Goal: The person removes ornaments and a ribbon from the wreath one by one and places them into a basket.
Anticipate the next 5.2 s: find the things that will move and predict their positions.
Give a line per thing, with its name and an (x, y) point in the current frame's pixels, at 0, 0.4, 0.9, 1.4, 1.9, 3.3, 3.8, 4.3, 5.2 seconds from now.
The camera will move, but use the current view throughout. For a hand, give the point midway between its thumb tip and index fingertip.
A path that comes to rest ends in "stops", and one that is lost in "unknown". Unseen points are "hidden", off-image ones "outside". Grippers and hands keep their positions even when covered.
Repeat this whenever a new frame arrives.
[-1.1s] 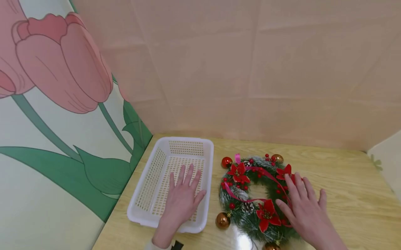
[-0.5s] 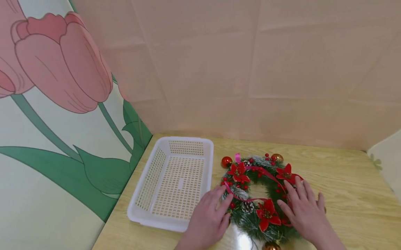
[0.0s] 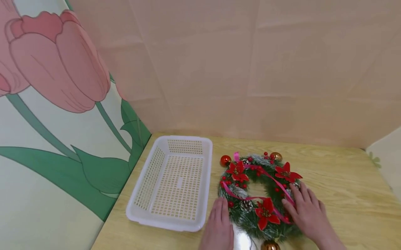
gold ball ornament: (225, 218) (226, 218) (232, 214) (208, 189) (185, 187) (181, 198) stops
gold ball ornament: (270, 246) (270, 246) (270, 246) (270, 246) (270, 246) (270, 246) hidden hidden (267, 221)
left hand: (236, 212) (234, 213) (243, 211) (219, 186) (195, 188) (277, 244) unknown

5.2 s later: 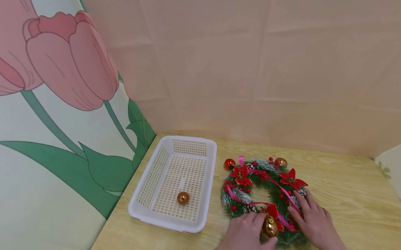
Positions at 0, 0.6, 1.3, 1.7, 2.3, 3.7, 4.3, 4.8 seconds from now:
gold ball ornament: (270, 227) (205, 174) (189, 164) (189, 171) (187, 175) hidden hidden hidden
left hand: (278, 228) (214, 175) (195, 163) (195, 170) (193, 173) (242, 160) (236, 164) (234, 164)

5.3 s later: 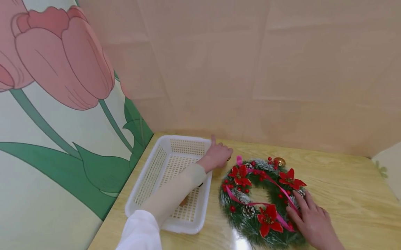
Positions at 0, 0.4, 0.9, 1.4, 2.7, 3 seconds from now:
red ball ornament: (228, 157) (224, 147) (193, 148) (178, 163) (193, 163) hidden
left hand: (234, 157) (231, 148) (202, 149) (186, 165) (210, 142) (237, 142)

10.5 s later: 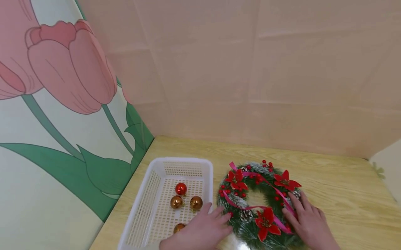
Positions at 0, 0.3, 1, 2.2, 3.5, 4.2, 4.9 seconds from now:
gold ball ornament: (180, 229) hidden hidden (192, 203) stops
gold ball ornament: (196, 203) (193, 201) (193, 180) stops
red ball ornament: (181, 189) (180, 184) (185, 167) stops
gold ball ornament: (177, 202) (173, 196) (179, 177) stops
gold ball ornament: hidden hidden hidden hidden (323, 200) (232, 172) (182, 182)
white plastic basket: (170, 208) (166, 204) (171, 188) stops
left hand: (238, 242) (220, 233) (222, 198) (147, 190) (149, 191) stops

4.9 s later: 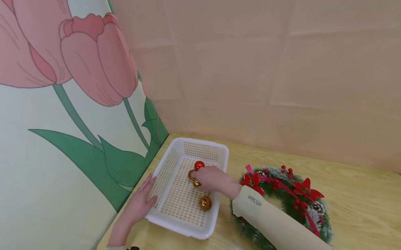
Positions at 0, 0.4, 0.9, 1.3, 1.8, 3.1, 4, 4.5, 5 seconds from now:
gold ball ornament: (197, 181) (192, 191) (192, 193) (191, 191) (191, 191) (191, 191) (191, 191) (191, 191) hidden
left hand: (164, 186) (163, 186) (164, 186) (163, 186) (164, 186) (163, 187) (225, 180) (247, 204) (256, 209)
right hand: (205, 186) (202, 193) (204, 195) (203, 189) (265, 171) (322, 199) stops

